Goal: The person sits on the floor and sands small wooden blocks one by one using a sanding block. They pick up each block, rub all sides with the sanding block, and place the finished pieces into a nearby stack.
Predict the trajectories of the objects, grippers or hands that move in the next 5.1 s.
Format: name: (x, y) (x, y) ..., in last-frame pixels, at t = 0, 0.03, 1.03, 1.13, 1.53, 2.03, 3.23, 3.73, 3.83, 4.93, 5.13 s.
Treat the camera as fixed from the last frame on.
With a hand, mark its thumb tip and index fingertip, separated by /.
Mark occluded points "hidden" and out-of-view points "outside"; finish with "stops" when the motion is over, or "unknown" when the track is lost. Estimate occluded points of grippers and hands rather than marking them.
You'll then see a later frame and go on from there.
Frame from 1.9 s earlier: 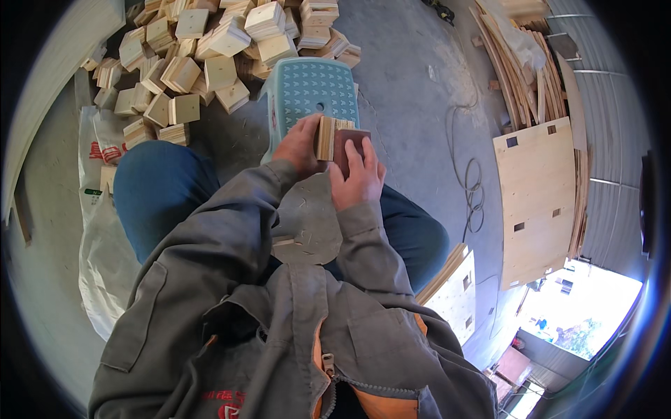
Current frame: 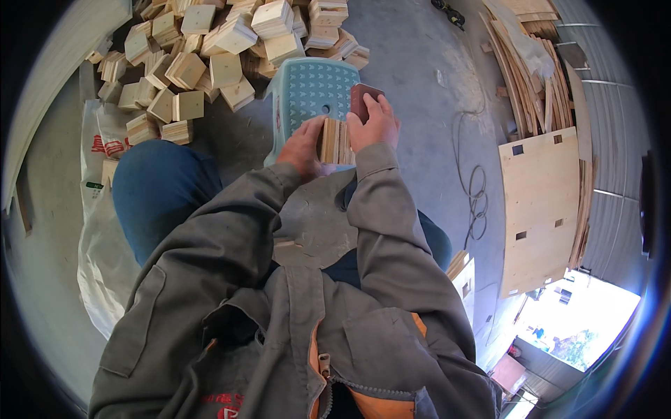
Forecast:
layered wooden block: (335, 141) (336, 141) (334, 145) (330, 148) (302, 155) (310, 156) (319, 178) (356, 180) (365, 178) (327, 321) (322, 327)
reddish-brown sanding block: (365, 103) (365, 103) (352, 173) (348, 161) (330, 129) stops
left hand: (333, 165)/(325, 117) (332, 165)/(325, 117) (315, 165)/(325, 119) (308, 169)/(320, 120) (297, 183)/(293, 125) (296, 157)/(302, 140) (320, 174)/(322, 159) (322, 171)/(334, 161) (323, 171)/(339, 162) (291, 160)/(287, 154) (284, 162)/(280, 155)
right hand: (351, 116)/(367, 96) (350, 121)/(366, 99) (344, 178)/(366, 165) (338, 166)/(360, 153) (332, 146)/(349, 139) (318, 192)/(338, 154) (342, 199)/(361, 168) (341, 197)/(386, 174) (358, 197)/(393, 175) (331, 330)/(328, 324) (326, 333)/(322, 329)

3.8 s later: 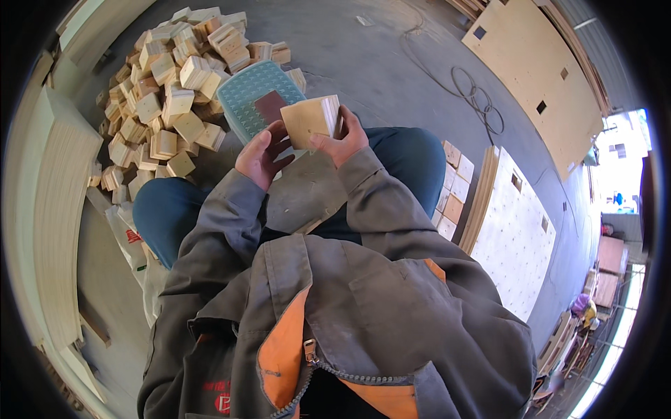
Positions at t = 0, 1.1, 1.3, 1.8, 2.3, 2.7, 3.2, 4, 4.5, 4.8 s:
layered wooden block: (311, 123) (391, 280) (393, 290) (405, 270) (405, 258) (405, 257) (405, 253) (406, 250) stops
left hand: (263, 133)/(281, 124) (266, 153)/(265, 152) (265, 159)/(263, 157) (262, 177)/(258, 171) (261, 185)/(258, 172) (257, 190)/(256, 175) (250, 191)/(252, 178) (256, 191)/(255, 180) stops
right hand: (311, 138)/(338, 107) (399, 287)/(396, 283) (400, 294)/(396, 293) (411, 275)/(408, 272) (415, 259)/(414, 256) (416, 251)/(423, 252) (416, 243)/(417, 243) (412, 249)/(406, 251) stops

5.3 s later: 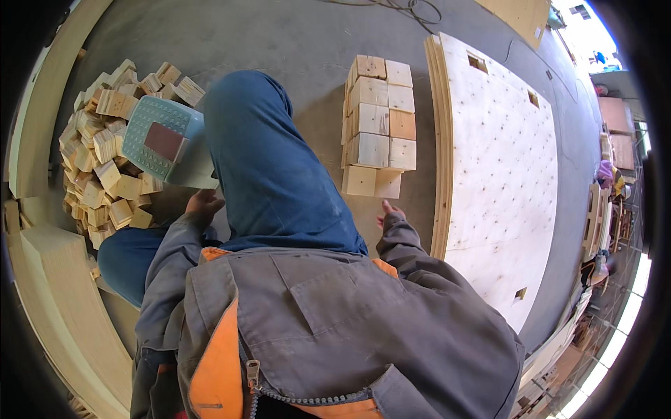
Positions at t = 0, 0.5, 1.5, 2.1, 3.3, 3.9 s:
reddish-brown sanding block: (164, 141) (164, 141) (164, 141) (165, 139) (172, 133) (175, 131)
left hand: (222, 202)/(214, 192) (231, 196)/(222, 185) (209, 175)/(200, 166) (199, 185)/(191, 181) (87, 219)/(77, 213) (158, 242)/(144, 253)
right hand: (383, 200)/(386, 206) (362, 178)/(363, 168) (176, 147)/(164, 106) (176, 156)/(165, 120) (177, 154)/(171, 124) (186, 146)/(175, 121)

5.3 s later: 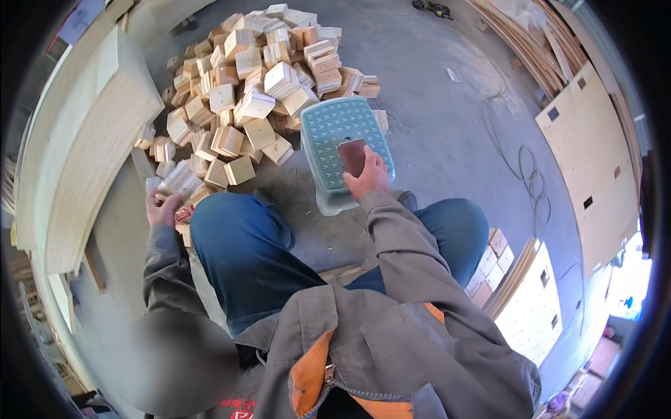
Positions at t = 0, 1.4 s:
reddish-brown sanding block: (353, 157) (367, 166)
layered wooden block: (179, 181) (278, 154)
teal plastic stool: (346, 141) (323, 153)
left hand: (173, 196)/(156, 186) (264, 165)/(257, 156)
right hand: (346, 174)/(367, 147) (360, 167)/(373, 161)

